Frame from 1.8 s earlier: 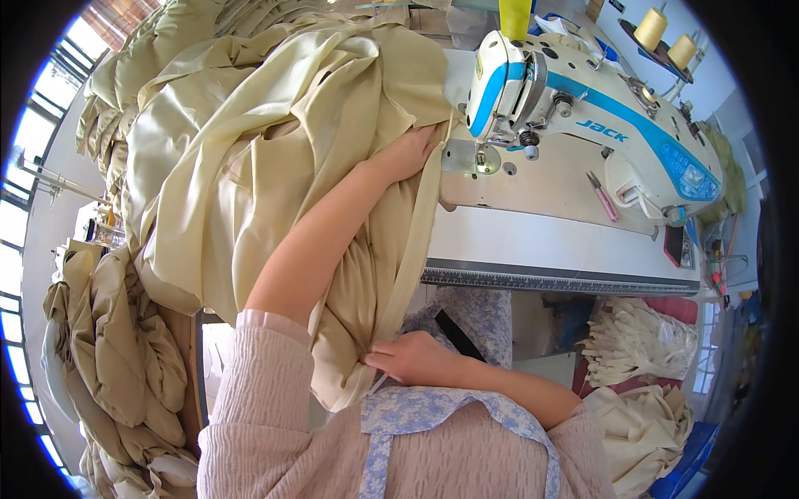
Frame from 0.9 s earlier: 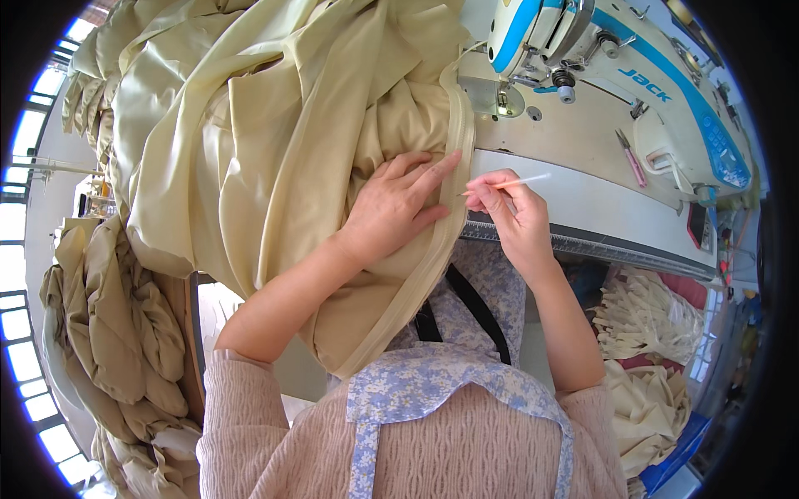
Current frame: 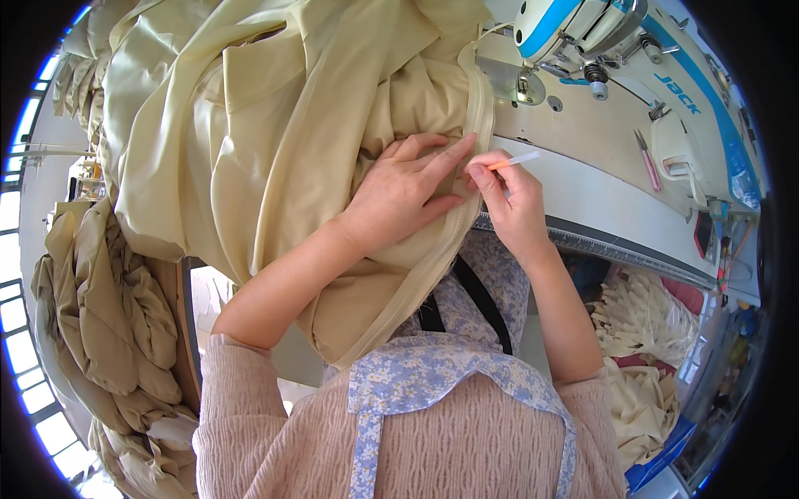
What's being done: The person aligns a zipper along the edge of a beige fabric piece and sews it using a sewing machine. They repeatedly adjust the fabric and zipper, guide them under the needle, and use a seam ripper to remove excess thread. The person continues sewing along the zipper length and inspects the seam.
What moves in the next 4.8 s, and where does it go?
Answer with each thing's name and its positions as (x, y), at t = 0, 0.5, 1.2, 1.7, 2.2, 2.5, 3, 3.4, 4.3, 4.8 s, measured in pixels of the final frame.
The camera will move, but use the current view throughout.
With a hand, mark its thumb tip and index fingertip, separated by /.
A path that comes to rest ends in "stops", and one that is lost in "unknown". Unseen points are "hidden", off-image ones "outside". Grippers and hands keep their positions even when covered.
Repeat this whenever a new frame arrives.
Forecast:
beige padded jacket with lining: (293, 143) (283, 128) (292, 131) (293, 132) (283, 123) (300, 72) (282, 89) (281, 102) (285, 101) (254, 109)
orange and white marking pen: (502, 163) (559, 153) (498, 80) (484, 86) (531, 100) (659, 201) (681, 206) stops
cream zipper with two sliders: (464, 212) (456, 182) (456, 172) (456, 170) (455, 168) (438, 173) (451, 171) (458, 165) (466, 160) (449, 154)
left hand: (453, 201)/(471, 137) (441, 169)/(455, 132) (431, 161)/(452, 132) (428, 165)/(449, 135) (429, 136)/(441, 112) (430, 84)/(442, 71) (446, 91)/(453, 70) (450, 89)/(460, 72) (456, 76)/(452, 71) (439, 88)/(449, 91)
right hand: (475, 165)/(474, 167) (528, 141)/(515, 148) (470, 86)/(467, 90) (456, 95)/(456, 98) (516, 99)/(498, 98) (650, 195)/(633, 189) (674, 195)/(668, 196) (676, 199)/(668, 194) (489, 105)/(485, 101) (419, 31)/(453, 60)

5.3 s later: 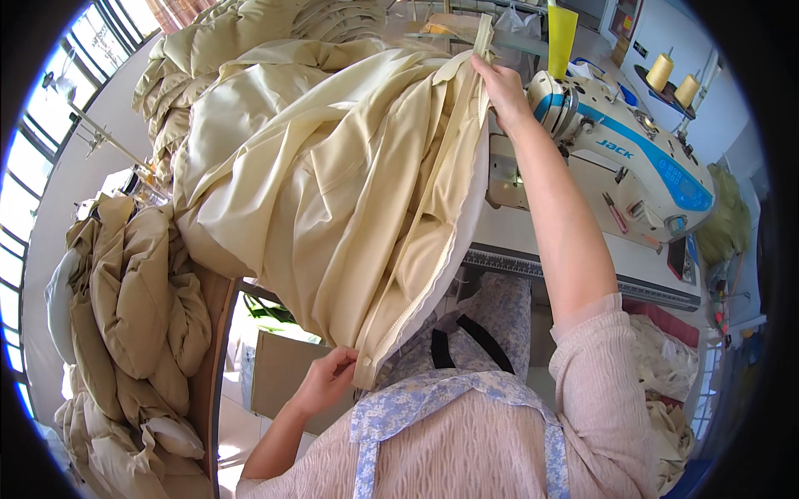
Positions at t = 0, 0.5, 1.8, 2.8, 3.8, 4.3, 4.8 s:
beige padded jacket with lining: (337, 187) (362, 226) (372, 234) (375, 218) (391, 236) (397, 236) (398, 236)
cream zipper with two sliders: (434, 206) (499, 282) (498, 287) hidden (528, 355) hidden hidden
left hand: (357, 364)/(360, 358) (396, 371)/(396, 360) (428, 378)/(415, 364) (451, 212)/(466, 194) (516, 218)/(509, 213) (515, 216)/(509, 207) (519, 229)/(504, 215)
right hand: (469, 51)/(464, 79) (394, 374)/(403, 342) (502, 292)/(494, 314) (493, 313)/(484, 317) (473, 347)/(471, 346) (497, 316)/(493, 306) (499, 294)/(493, 291)

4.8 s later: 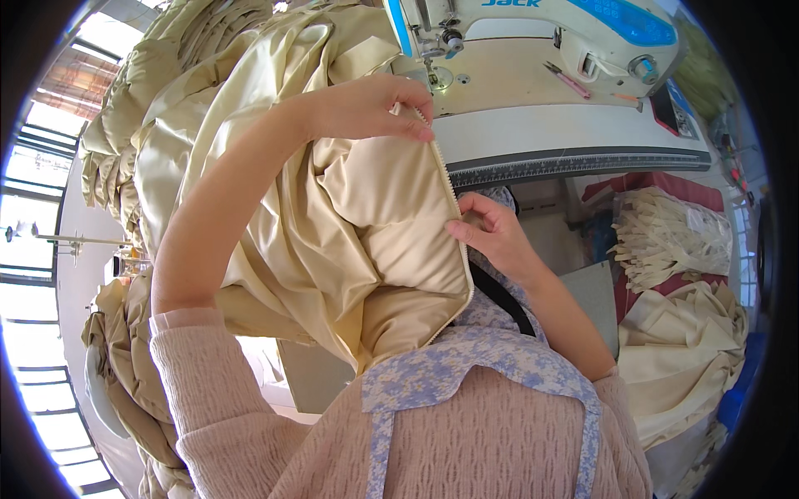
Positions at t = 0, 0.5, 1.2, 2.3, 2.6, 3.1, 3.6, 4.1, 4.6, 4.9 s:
beige padded jacket with lining: (306, 206) (305, 207) (256, 188) (261, 225) (226, 115) (232, 183) (229, 192) (237, 190) (240, 184) (241, 193)
cream zipper with two sliders: hidden hidden hidden (473, 205) (312, 206) (296, 311) (350, 306) (419, 199) (393, 168) (403, 202)
left hand: (430, 139)/(414, 132) (431, 138)/(419, 141) (417, 317)/(421, 308) (303, 305)/(292, 287) (128, 168)/(122, 151) (114, 242)/(114, 235) (306, 94)/(289, 90) (196, 167)/(201, 173) (317, 124)/(323, 91) (186, 130)/(195, 106)
right hand: (447, 219)/(443, 218) (446, 225)/(441, 222) (451, 166)/(417, 126) (289, 147)/(301, 139) unknown

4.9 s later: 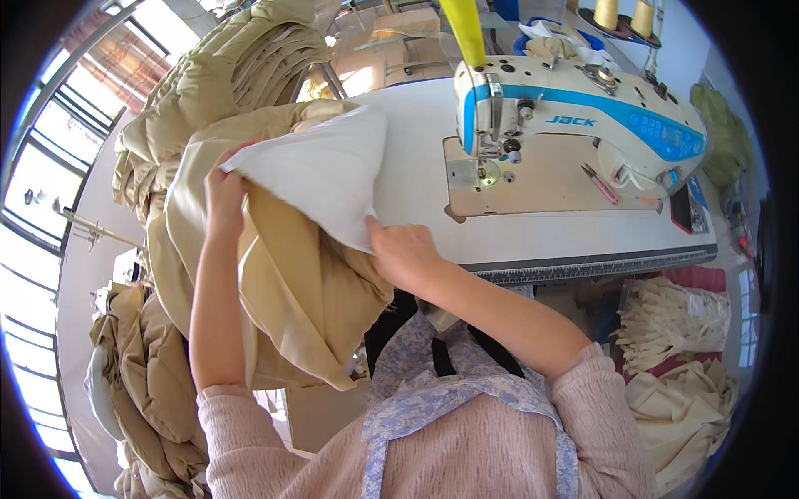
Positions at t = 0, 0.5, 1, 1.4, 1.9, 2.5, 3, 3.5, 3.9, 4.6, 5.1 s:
beige padded jacket with lining: (281, 243) (335, 248) (337, 248) (340, 242) (347, 253) (336, 254) stops
cream zipper with two sliders: (441, 292) (453, 364) (482, 259) (493, 270) (488, 314) (496, 245) (490, 255) (483, 266) (466, 260) (479, 256) (475, 263)
left hand: (238, 171)/(249, 148) (400, 127)/(398, 119) (437, 170)/(439, 170) (461, 165)/(453, 158) (438, 171)/(444, 159) (492, 257)/(500, 246) (480, 247)/(475, 236) (478, 244)/(472, 245) (477, 177)/(470, 175) (479, 184)/(472, 183) (480, 185)/(474, 180)
right hand: (373, 250)/(372, 225) (424, 314)/(412, 320) (470, 284)/(447, 261) (483, 294)/(464, 271) (480, 340)/(465, 334) (503, 264)/(514, 219) (486, 259)/(487, 254) (467, 268)/(478, 274) (448, 336)/(445, 337) (474, 308)/(463, 307) (468, 312)/(463, 317)

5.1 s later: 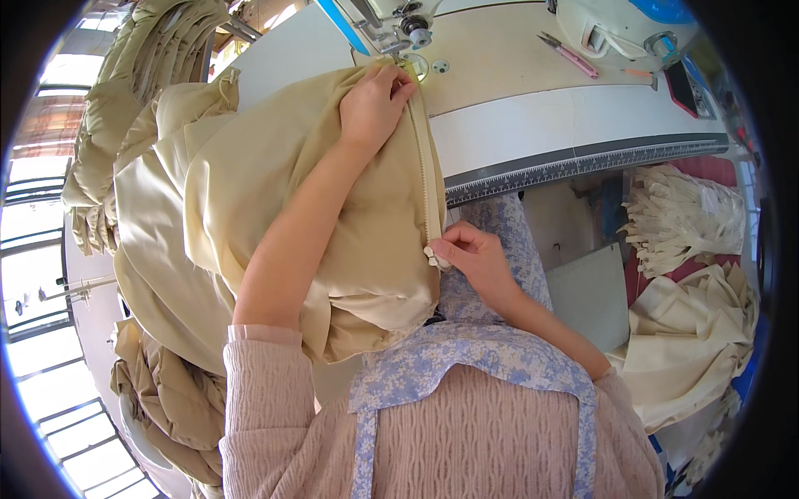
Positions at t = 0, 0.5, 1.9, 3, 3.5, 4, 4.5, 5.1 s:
beige padded jacket with lining: (275, 218) (279, 214) (283, 209) (273, 207) (277, 191) (274, 186) (273, 184) (265, 200)
cream zipper with two sliders: (428, 181) (430, 179) (434, 188) (440, 155) (440, 151) (439, 151) (440, 154) (446, 172)
left hand: (412, 86)/(403, 82) (411, 86)/(403, 83) (429, 144)/(413, 101) (437, 145)/(421, 103) (434, 135)/(414, 94) (432, 128)/(411, 86) (432, 127)/(413, 85) (427, 166)/(431, 124)
right hand: (432, 243)/(430, 249) (432, 238)/(440, 250) (436, 238)/(442, 247) (434, 71)/(445, 68) (421, 65)/(425, 49) (432, 71)/(431, 50) (443, 65)/(450, 53) (451, 248)/(447, 253)

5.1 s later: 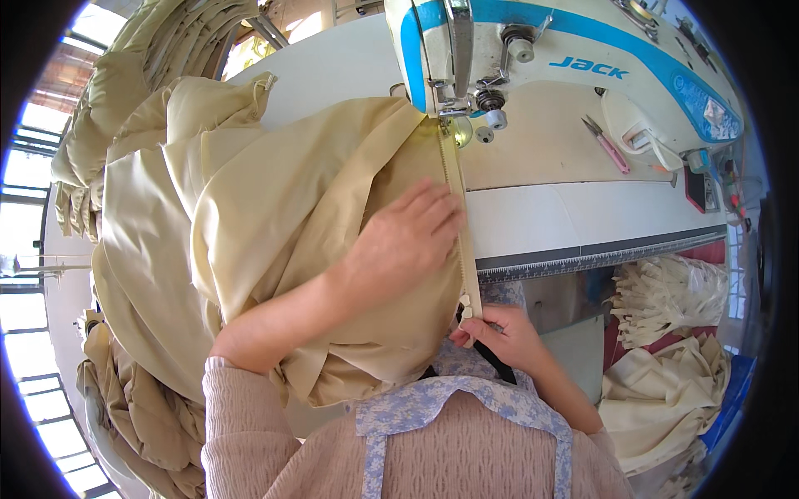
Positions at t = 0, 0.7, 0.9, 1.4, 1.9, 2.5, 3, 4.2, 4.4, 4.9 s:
beige padded jacket with lining: (275, 243) (278, 248) (280, 243) (282, 233) (272, 228) (280, 220) (277, 219) (278, 209) (265, 215) (283, 223)
cream zipper with two sliders: (466, 243) (444, 234) (429, 236) (456, 235) (455, 211) (438, 216) (461, 216) (458, 205) stops
left hand: (451, 237)/(467, 197) (439, 204)/(441, 197) (427, 200)/(429, 196) (454, 220)/(450, 213) (447, 194)/(447, 181) (420, 202)/(437, 181) (431, 212)/(447, 190) (434, 187)/(443, 165) (436, 175)/(449, 150) (343, 120)/(341, 91)
right hand: (459, 321)/(452, 323) (452, 268)/(446, 256) (450, 280)/(449, 275) (458, 297)/(454, 287) (457, 260)/(443, 251) (461, 282)/(461, 272) (461, 279)/(466, 270) (457, 234)/(454, 225) (461, 217)/(452, 201) (421, 342)/(397, 334)

